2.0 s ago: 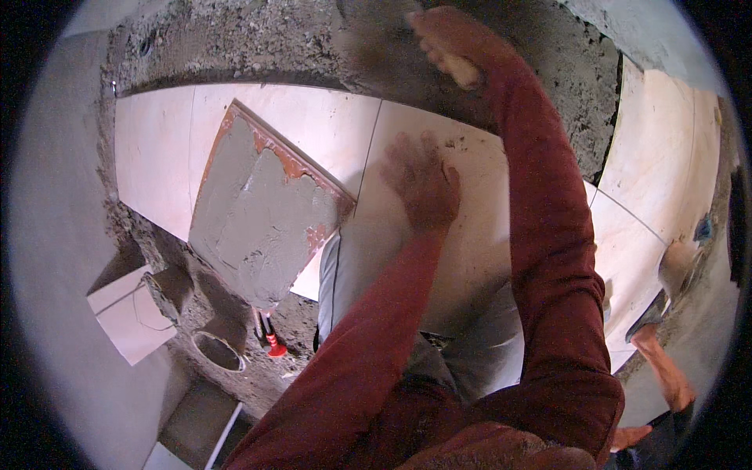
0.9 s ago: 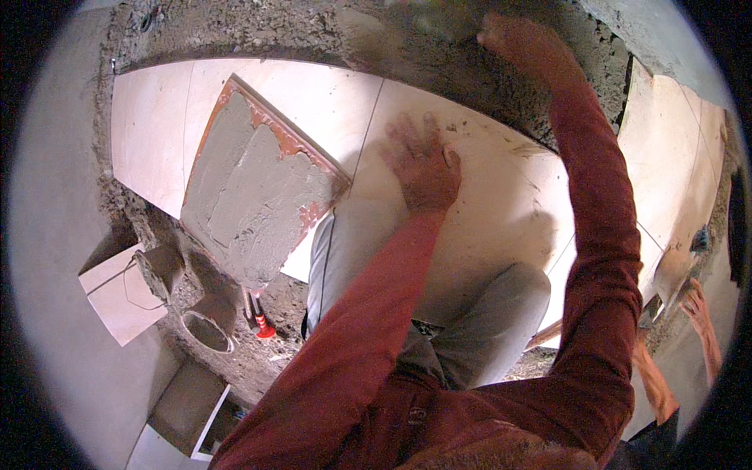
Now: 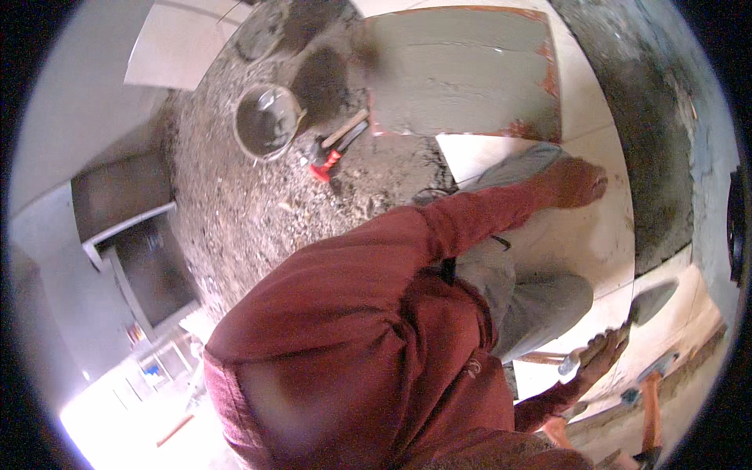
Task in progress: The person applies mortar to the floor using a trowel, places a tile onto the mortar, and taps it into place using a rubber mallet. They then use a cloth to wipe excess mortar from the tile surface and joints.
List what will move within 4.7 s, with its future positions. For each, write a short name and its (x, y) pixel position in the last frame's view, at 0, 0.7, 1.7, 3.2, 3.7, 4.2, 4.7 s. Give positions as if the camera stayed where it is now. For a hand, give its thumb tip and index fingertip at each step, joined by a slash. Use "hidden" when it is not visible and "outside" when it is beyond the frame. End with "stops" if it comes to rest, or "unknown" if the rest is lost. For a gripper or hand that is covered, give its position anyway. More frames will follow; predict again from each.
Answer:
steel trowel with wooden handle: (640, 313) (238, 132) (260, 144) (260, 144) (260, 144) (260, 144) hidden
large cream ceramic tile with mortar-coated back: (463, 70) (463, 70) (456, 70) (611, 56) (622, 70) (611, 99) (635, 168)
left hand: (601, 190)/(595, 183) (259, 162)/(264, 159) (370, 126)/(376, 121) (532, 105)/(529, 104) (514, 97)/(511, 108) (497, 52)/(500, 63) (600, 77)/(599, 82)
right hand: (614, 337)/(617, 327) (538, 142)/(537, 125) (586, 293)/(587, 287) unknown

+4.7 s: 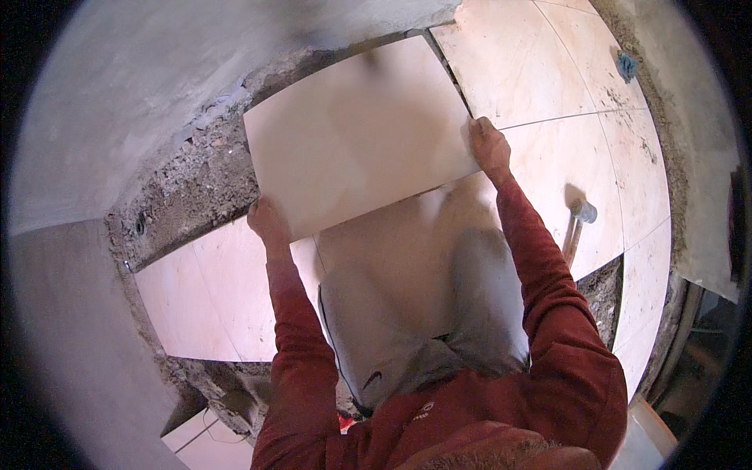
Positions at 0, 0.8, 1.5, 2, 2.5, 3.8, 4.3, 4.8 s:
large cream ceramic tile with mortar-coated back: (358, 134) (375, 103) (382, 122) (379, 122) (377, 119) (365, 121) (374, 119) (374, 104)
left hand: (263, 196)/(268, 198) (278, 146)/(283, 152) (287, 147)/(276, 156) (314, 151)/(306, 142) (353, 152)/(337, 135) (367, 153)/(344, 137) (355, 158)/(337, 142) (355, 157)/(338, 139)
right hand: (471, 122)/(478, 127) (471, 95)/(477, 100) (468, 109)/(479, 112) (470, 111)/(482, 113) (457, 100)/(460, 90) (375, 98)/(376, 81) (430, 107)/(434, 88) (557, 259)/(564, 257)

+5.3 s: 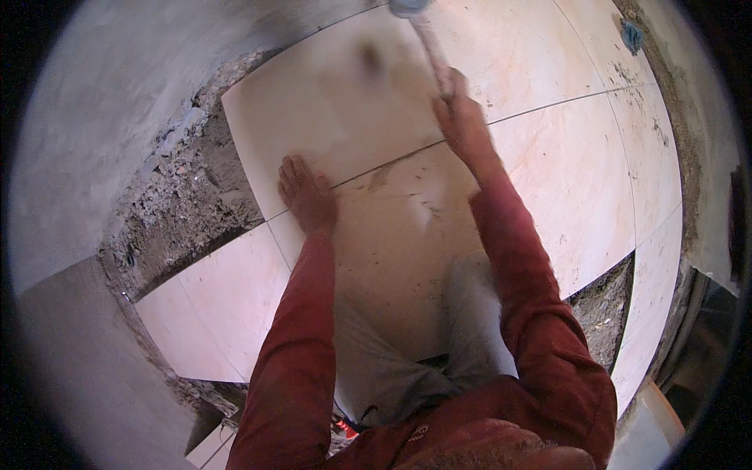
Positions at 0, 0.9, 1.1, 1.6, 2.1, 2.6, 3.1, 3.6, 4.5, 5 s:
rubber mallet with wooden handle: (430, 49) (391, 48) (384, 44) (239, 135) (215, 134) (213, 162) (215, 260) (207, 255) (396, 184) (450, 160)
left hand: (321, 173)/(297, 156) (314, 177)/(292, 162) (317, 175)/(293, 160) (324, 171)/(296, 156) (328, 172)/(299, 158) (326, 174)/(297, 161) (342, 195)/(309, 186) (342, 201)/(308, 192) (345, 176)/(314, 162) (338, 176)/(307, 163)
right hand: (441, 100)/(453, 76) (389, 68)/(405, 72) (395, 68)/(411, 67) (299, 108)/(319, 96) (281, 118)/(299, 101) (280, 117)/(301, 102) (339, 180)/(358, 168) (329, 189)/(348, 177) (429, 193)/(446, 189) (447, 172)/(459, 174)

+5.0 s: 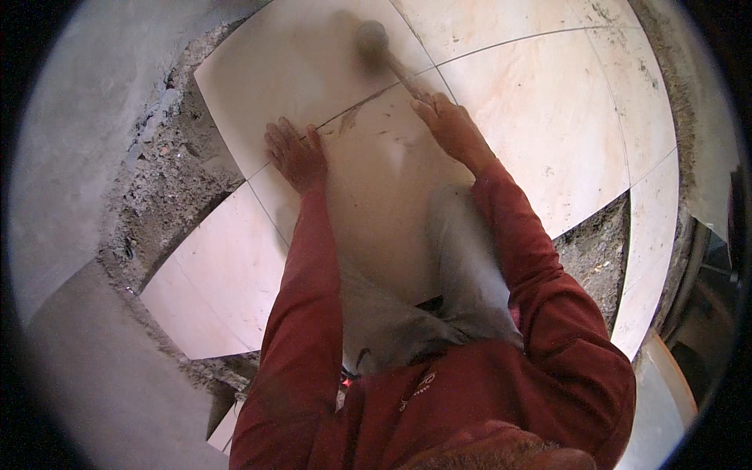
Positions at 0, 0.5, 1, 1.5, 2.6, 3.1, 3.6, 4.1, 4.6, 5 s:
rubber mallet with wooden handle: (399, 73) (400, 45) outside outside (348, 4) (281, 81) (265, 93) (341, 83) (366, 84) (389, 45)
left hand: (313, 125)/(282, 117) (315, 127)/(284, 117) (312, 132)/(282, 122) (305, 128)/(278, 118) (297, 135)/(274, 131) (309, 120)/(280, 117) (313, 131)/(292, 122) (317, 131)/(291, 123) (303, 141)/(283, 132) (307, 141)/(284, 131)
right hand: (418, 105)/(434, 108) (416, 79)/(431, 81) (367, 5)/(386, 8) (351, 11)/(364, 4) (338, 22)/(342, 7) (319, 75)/(295, 72) (288, 115)/(297, 93) (369, 125)/(381, 108) (393, 116)/(411, 110) (401, 85)/(420, 76)

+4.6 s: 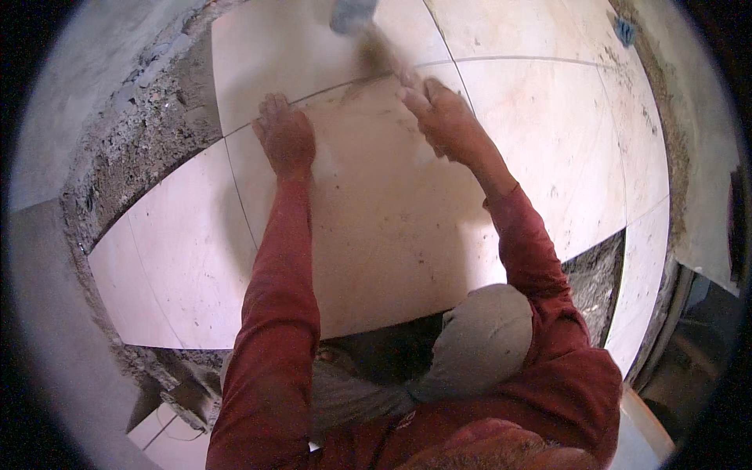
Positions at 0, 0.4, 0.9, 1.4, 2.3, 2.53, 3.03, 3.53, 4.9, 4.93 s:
rubber mallet with wooden handle: (385, 52) (423, 11) outside outside outside outside (264, 6) (285, 25) (260, 98) (264, 94)
left hand: (298, 111)/(280, 95) (302, 112)/(282, 95) (305, 108)/(278, 92) (312, 102)/(286, 87) (309, 108)/(282, 95) (316, 102)/(288, 89) (313, 105)/(285, 92) (312, 105)/(283, 94) (317, 109)/(285, 97) (317, 109)/(286, 97)
right hand: (406, 89)/(425, 92) (426, 51)/(445, 52) outside outside outside outside (266, 28)/(280, 13) (306, 62)/(319, 45) (297, 108)/(315, 96) (300, 107)/(315, 94)

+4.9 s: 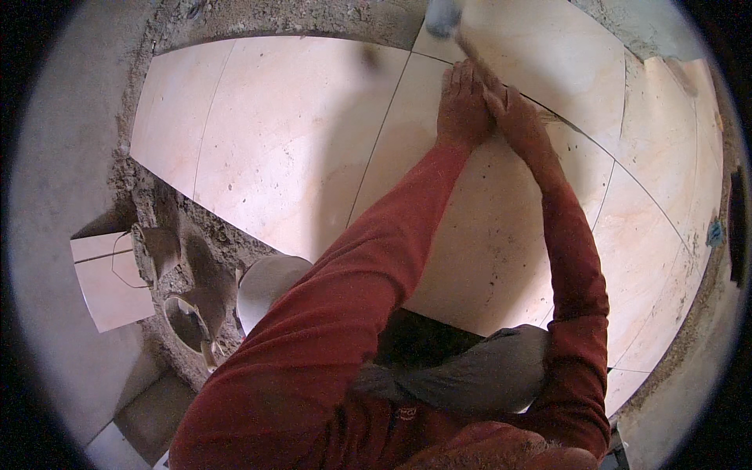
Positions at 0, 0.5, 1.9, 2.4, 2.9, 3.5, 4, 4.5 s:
rubber mallet with wooden handle: (470, 53) (535, 58) (620, 164) (620, 145) (584, 123) (636, 104) (606, 52) (621, 72)
right hand: (493, 90)/(508, 90) (533, 119)/(539, 115) (605, 191)/(605, 205) (602, 168)/(602, 182) (582, 161)/(587, 168) (623, 113)/(624, 127) (606, 59)/(606, 71) (614, 71)/(612, 86)

